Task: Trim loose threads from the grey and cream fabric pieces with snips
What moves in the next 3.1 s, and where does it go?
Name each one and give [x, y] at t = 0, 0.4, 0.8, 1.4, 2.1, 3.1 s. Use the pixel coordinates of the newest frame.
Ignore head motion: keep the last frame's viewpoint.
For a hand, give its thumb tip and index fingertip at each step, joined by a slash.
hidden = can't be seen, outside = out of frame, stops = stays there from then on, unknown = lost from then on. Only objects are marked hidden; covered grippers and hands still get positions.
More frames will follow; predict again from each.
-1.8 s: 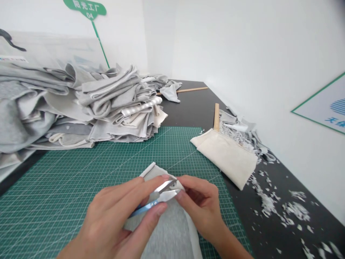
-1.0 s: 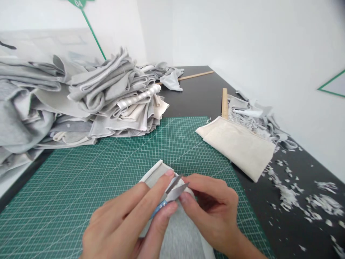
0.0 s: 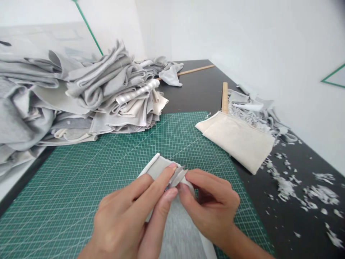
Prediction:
blue-handled thread snips: [171, 184] [198, 203] [229, 213] [236, 211] [229, 238] [231, 236]
long grey fabric piece with cream edges: [178, 224] outside outside outside [231, 257] outside
left hand: [164, 188]/[175, 168] [198, 213]/[210, 190] [246, 214]/[253, 211] [249, 218]/[254, 203] [226, 243]/[243, 220] [238, 237]/[251, 225]
right hand: [181, 182]/[178, 184] [207, 206]/[205, 203] [238, 212]/[233, 203] [261, 221]/[254, 210] [248, 238]/[263, 239] [255, 240]/[258, 236]

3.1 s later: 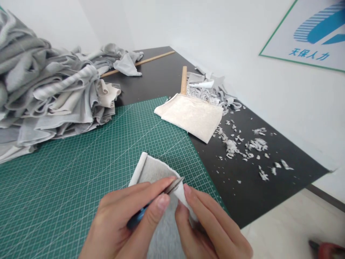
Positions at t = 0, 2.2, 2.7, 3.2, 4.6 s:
blue-handled thread snips: [157, 200] hidden hidden [150, 209] [174, 169]
long grey fabric piece with cream edges: [164, 219] [152, 208] [156, 219] [156, 225] [185, 223]
right hand: [190, 197]/[184, 191] [175, 196]/[170, 195] [176, 192]/[170, 198] [178, 191]/[169, 194] [209, 173]/[203, 172]

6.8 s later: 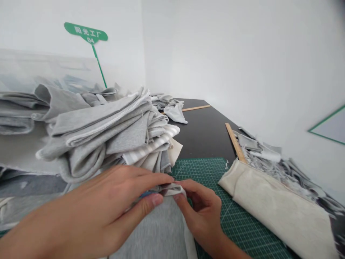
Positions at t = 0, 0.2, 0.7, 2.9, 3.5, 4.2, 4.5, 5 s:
blue-handled thread snips: [156, 191] [160, 194] [163, 199] [288, 239] [148, 196] [151, 202] stops
long grey fabric piece with cream edges: [157, 234] [161, 236] [163, 234] outside [147, 244] [152, 236] stops
left hand: [155, 198]/[177, 179] [161, 202]/[178, 181] [165, 207]/[181, 184] outside/[300, 215] [148, 204]/[165, 180] [149, 208]/[169, 188] [149, 208]/[167, 187] [152, 208]/[169, 188]
right hand: [174, 194]/[173, 188] [175, 196]/[173, 188] [174, 202]/[174, 194] [180, 194]/[170, 192] [167, 204]/[167, 196] [167, 209]/[172, 196] stops

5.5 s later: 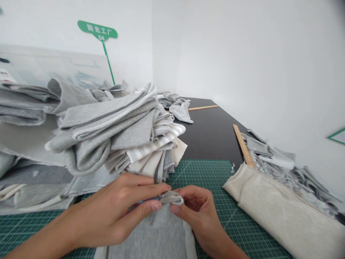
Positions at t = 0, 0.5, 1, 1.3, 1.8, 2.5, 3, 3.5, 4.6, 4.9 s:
blue-handled thread snips: [155, 199] [158, 202] [159, 201] [158, 202] [158, 203] [160, 203] [161, 203] [163, 203] stops
long grey fabric piece with cream edges: [152, 235] [153, 239] [154, 240] [153, 242] [154, 241] [154, 244] [152, 244] [154, 246] stops
left hand: [155, 204]/[174, 187] [158, 209]/[176, 191] [159, 206]/[174, 192] [159, 209]/[174, 192] [160, 209]/[175, 193] [160, 210]/[174, 191] [160, 210]/[173, 193] [163, 210]/[176, 191] [164, 208]/[176, 195] [164, 210]/[178, 191]

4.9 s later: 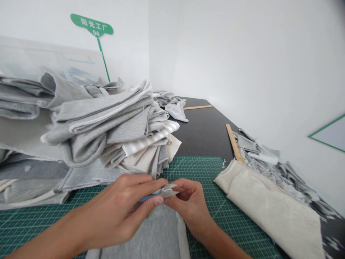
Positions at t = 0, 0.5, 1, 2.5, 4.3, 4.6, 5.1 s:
blue-handled thread snips: [157, 194] [158, 193] [157, 195] [156, 195] outside outside outside
long grey fabric piece with cream edges: [147, 232] [147, 233] [147, 233] [149, 231] outside outside outside
left hand: [157, 199]/[170, 182] [158, 198]/[170, 185] [158, 200]/[172, 184] [156, 202]/[170, 184] outside outside outside
right hand: [159, 202]/[166, 194] [158, 203]/[165, 195] [159, 202]/[166, 194] [158, 204]/[166, 197] [181, 256]/[167, 238] outside [192, 258]/[180, 258]

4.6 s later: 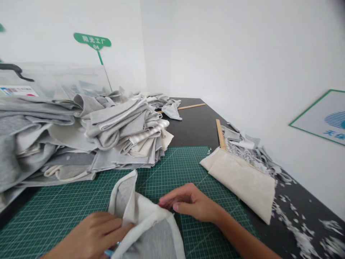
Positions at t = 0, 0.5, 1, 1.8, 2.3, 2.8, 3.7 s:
blue-handled thread snips: [110, 251] [113, 251] [114, 252] [118, 239] [121, 235] [123, 236] [124, 236]
long grey fabric piece with cream edges: [151, 234] [149, 236] [148, 237] outside outside outside outside
left hand: [115, 237]/[139, 229] [113, 237]/[129, 228] [116, 232]/[133, 225] [116, 229]/[116, 240] [125, 236]/[120, 234] stops
right hand: [171, 209]/[160, 204] [175, 196]/[168, 197] [171, 224]/[169, 220] [338, 239]/[333, 238] outside/[315, 241] [150, 232]/[142, 219] [162, 213]/[155, 211]

